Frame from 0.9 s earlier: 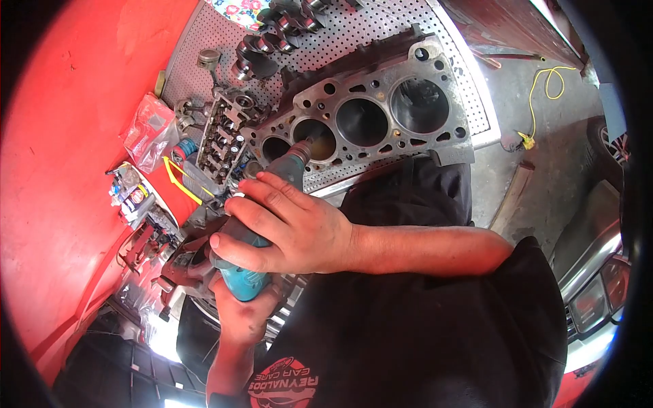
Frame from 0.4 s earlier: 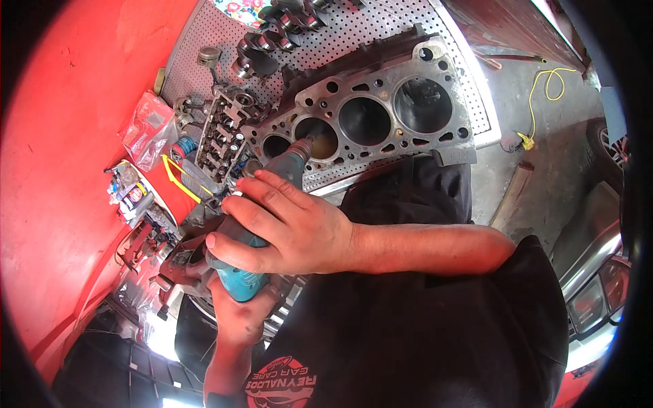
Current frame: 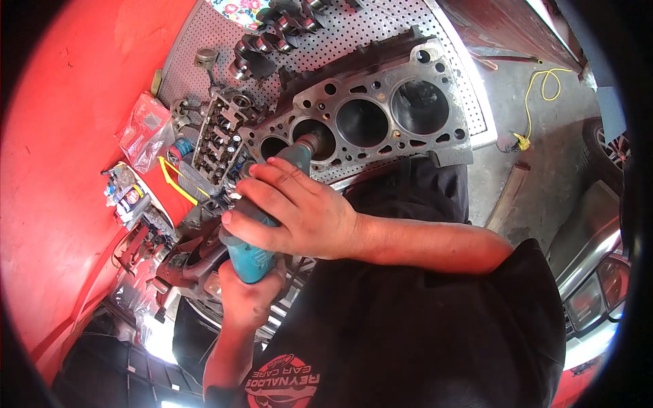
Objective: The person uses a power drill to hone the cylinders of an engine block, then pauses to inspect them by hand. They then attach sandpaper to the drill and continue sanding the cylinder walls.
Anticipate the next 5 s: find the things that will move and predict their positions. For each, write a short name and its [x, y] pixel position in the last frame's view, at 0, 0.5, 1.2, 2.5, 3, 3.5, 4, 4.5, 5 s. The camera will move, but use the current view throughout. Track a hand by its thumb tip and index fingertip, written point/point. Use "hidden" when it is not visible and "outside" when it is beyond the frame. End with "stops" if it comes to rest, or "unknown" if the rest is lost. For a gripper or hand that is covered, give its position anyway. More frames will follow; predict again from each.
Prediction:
teal power drill with honing attachment: [267, 212] [284, 185] [288, 169] [258, 227] [258, 224] [255, 231] [257, 231] [260, 228] [261, 222]
left hand: [277, 267]/[280, 259] [296, 233]/[296, 234] [301, 213]/[299, 212] [272, 280]/[273, 273] [273, 278]/[275, 272] [273, 280]/[274, 271] [274, 280]/[275, 271] [276, 280]/[276, 267] [277, 275]/[279, 265]
right hand: [258, 224]/[227, 218] [285, 191]/[257, 177] [295, 170]/[265, 155] [251, 243]/[217, 240] [253, 242]/[216, 237] [250, 245]/[213, 244] [252, 244]/[216, 242] [254, 241]/[218, 240] [255, 237]/[222, 233]

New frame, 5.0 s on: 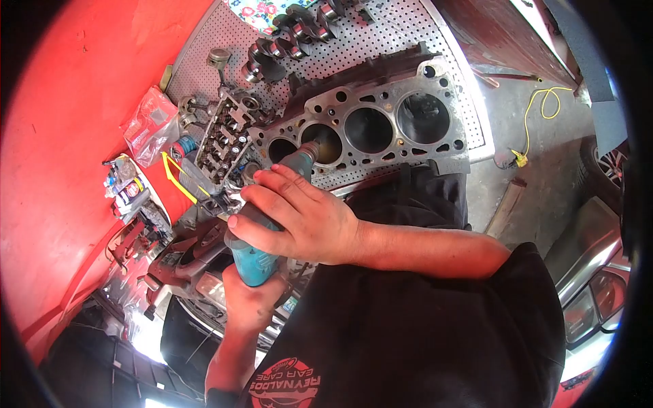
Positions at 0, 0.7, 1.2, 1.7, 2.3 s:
teal power drill with honing attachment: [268, 216] [265, 221] [267, 217] [281, 199] [294, 173]
left hand: [280, 270]/[281, 260] [278, 272]/[278, 261] [279, 272]/[279, 261] [292, 248]/[291, 248] [303, 219]/[305, 218]
right hand: [262, 229]/[233, 221] [258, 241]/[226, 229] [260, 234]/[229, 223] [281, 212]/[250, 198] [302, 177]/[273, 157]

